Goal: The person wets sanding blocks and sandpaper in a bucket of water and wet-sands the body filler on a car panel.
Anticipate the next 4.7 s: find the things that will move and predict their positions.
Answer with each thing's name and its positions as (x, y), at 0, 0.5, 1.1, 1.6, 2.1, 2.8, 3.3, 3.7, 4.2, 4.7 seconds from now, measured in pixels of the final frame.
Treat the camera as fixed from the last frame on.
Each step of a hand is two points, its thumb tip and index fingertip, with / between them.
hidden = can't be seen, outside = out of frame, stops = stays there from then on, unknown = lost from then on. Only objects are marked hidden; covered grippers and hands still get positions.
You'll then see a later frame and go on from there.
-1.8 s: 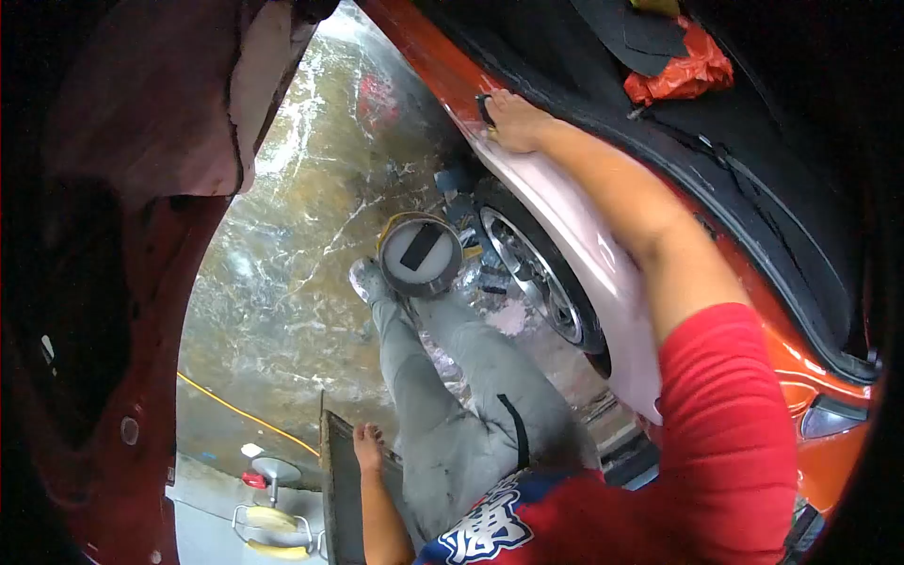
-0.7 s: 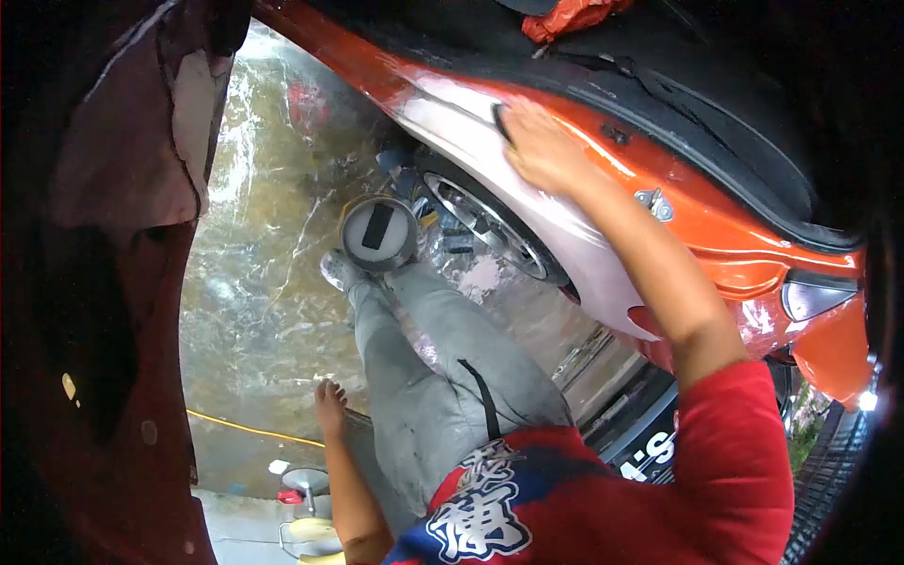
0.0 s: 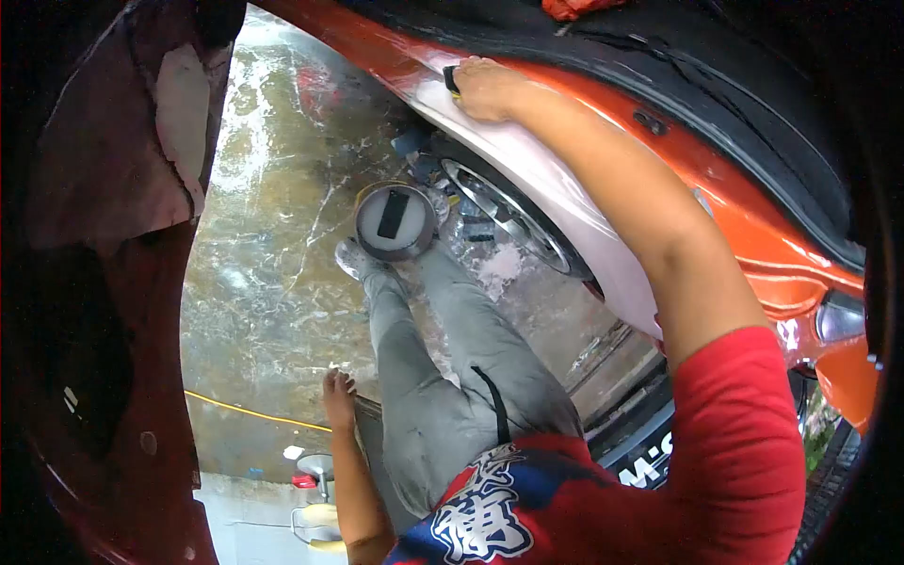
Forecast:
black and yellow sanding block wrapped in sandpaper: (453, 82) (568, 141) (525, 122) (454, 102) (528, 143) (537, 154) (588, 195) (568, 201) (532, 169) (521, 171)
left hand: (338, 374)/(337, 368) (347, 356)/(346, 349) (357, 330)/(355, 323) (351, 351)/(343, 343) (356, 376)/(343, 368) (347, 375)/(336, 367) (346, 378)/(336, 369) (355, 357)/(343, 342) (354, 352)/(344, 337) (352, 368)/(347, 358)
right hand: (462, 91)/(467, 82) (576, 170)/(578, 118) (528, 148)/(529, 100) (446, 119)/(444, 73) (530, 181)/(524, 124) (531, 183)/(534, 130) (575, 218)/(595, 164) (570, 229)/(564, 181) (538, 204)/(530, 153) (533, 194)/(518, 149)

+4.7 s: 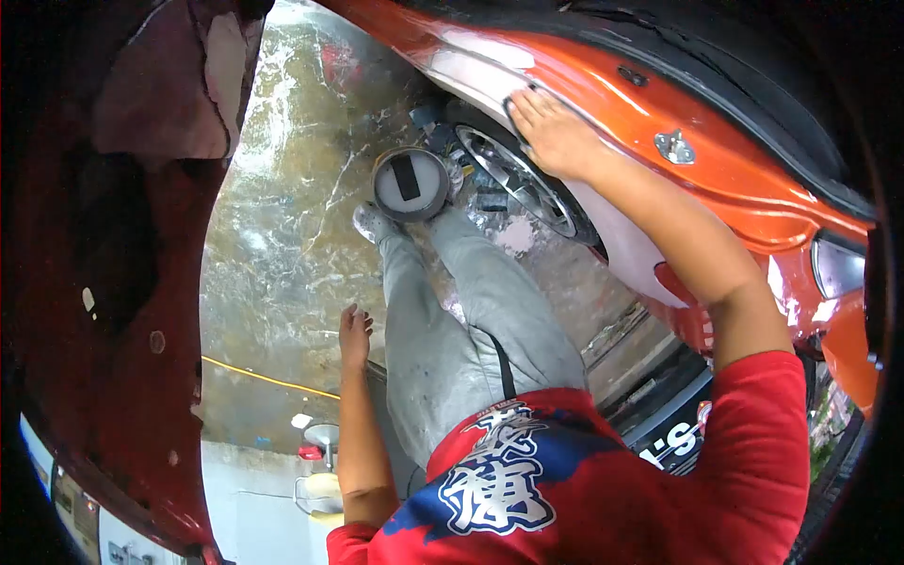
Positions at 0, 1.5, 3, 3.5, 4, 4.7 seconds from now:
black and yellow sanding block wrapped in sandpaper: (518, 120) (453, 222) (555, 172) (562, 173) (624, 216) (705, 253)
left hand: (359, 312)/(356, 304) (462, 245)/(422, 202) (558, 197)/(565, 156) (564, 181)/(565, 156) (624, 221)/(640, 203) (703, 253)/(714, 236)
right hand: (530, 141)/(515, 101) (453, 216)/(442, 211) (778, 339)/(791, 311) (813, 313)/(831, 293) (809, 305)/(829, 288) (804, 307)/(825, 290)

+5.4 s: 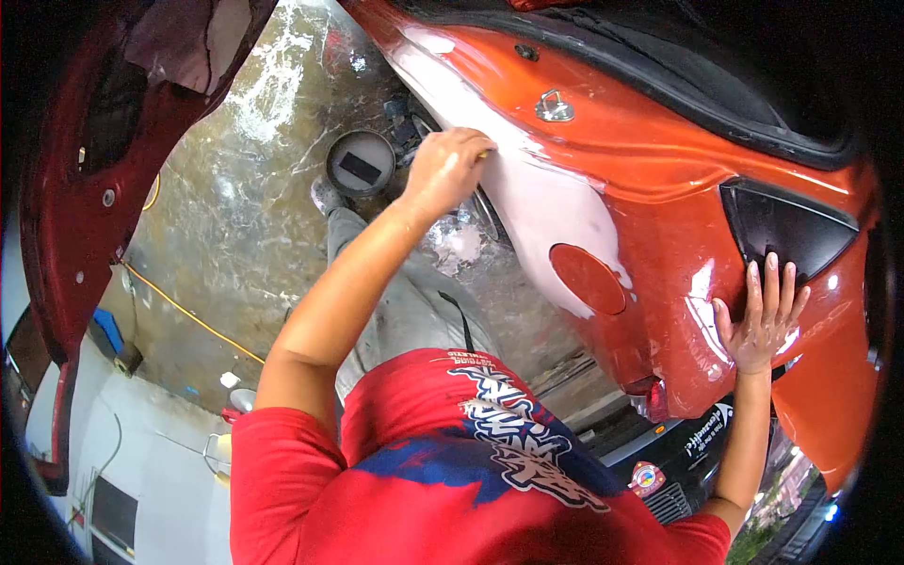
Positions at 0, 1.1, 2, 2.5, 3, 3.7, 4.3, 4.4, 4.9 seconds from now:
black and yellow sanding block wrapped in sandpaper: (475, 153) (454, 126) (421, 102) (396, 79) (383, 62) (380, 58) (380, 51) (397, 56) (390, 56)
left hand: (481, 159)/(491, 148) (448, 137)/(441, 122) (420, 111)/(422, 95) (392, 87)/(400, 70) (381, 72)/(387, 59) (374, 67)/(385, 52) (377, 59)/(378, 45) (391, 64)/(393, 51) (383, 68)/(391, 52)
right hand: (726, 294)/(753, 260) (721, 287)/(752, 258) (707, 286)/(749, 253) (700, 204)/(768, 190) unknown

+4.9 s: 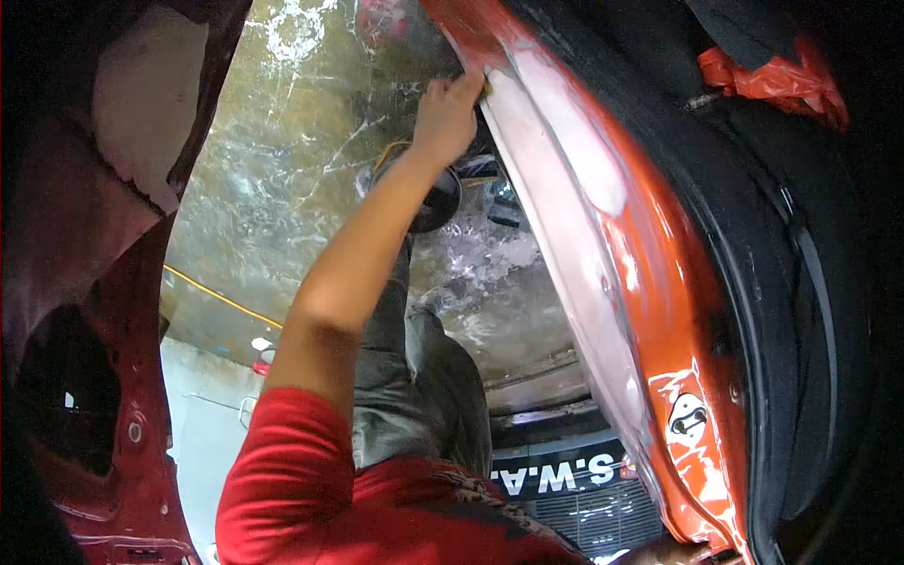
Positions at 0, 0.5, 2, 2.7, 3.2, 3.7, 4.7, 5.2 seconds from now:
black and yellow sanding block wrapped in sandpaper: (479, 88) (499, 101) (531, 461) (623, 343) (608, 319) (618, 309) (500, 65) (597, 252)
left hand: (465, 109)/(481, 80) (483, 121)/(500, 98) (521, 477)/(526, 451) (391, 360)/(385, 349) (407, 356)/(407, 348) (400, 351)/(399, 340) (422, 354)/(421, 347) (408, 356)/(405, 348)

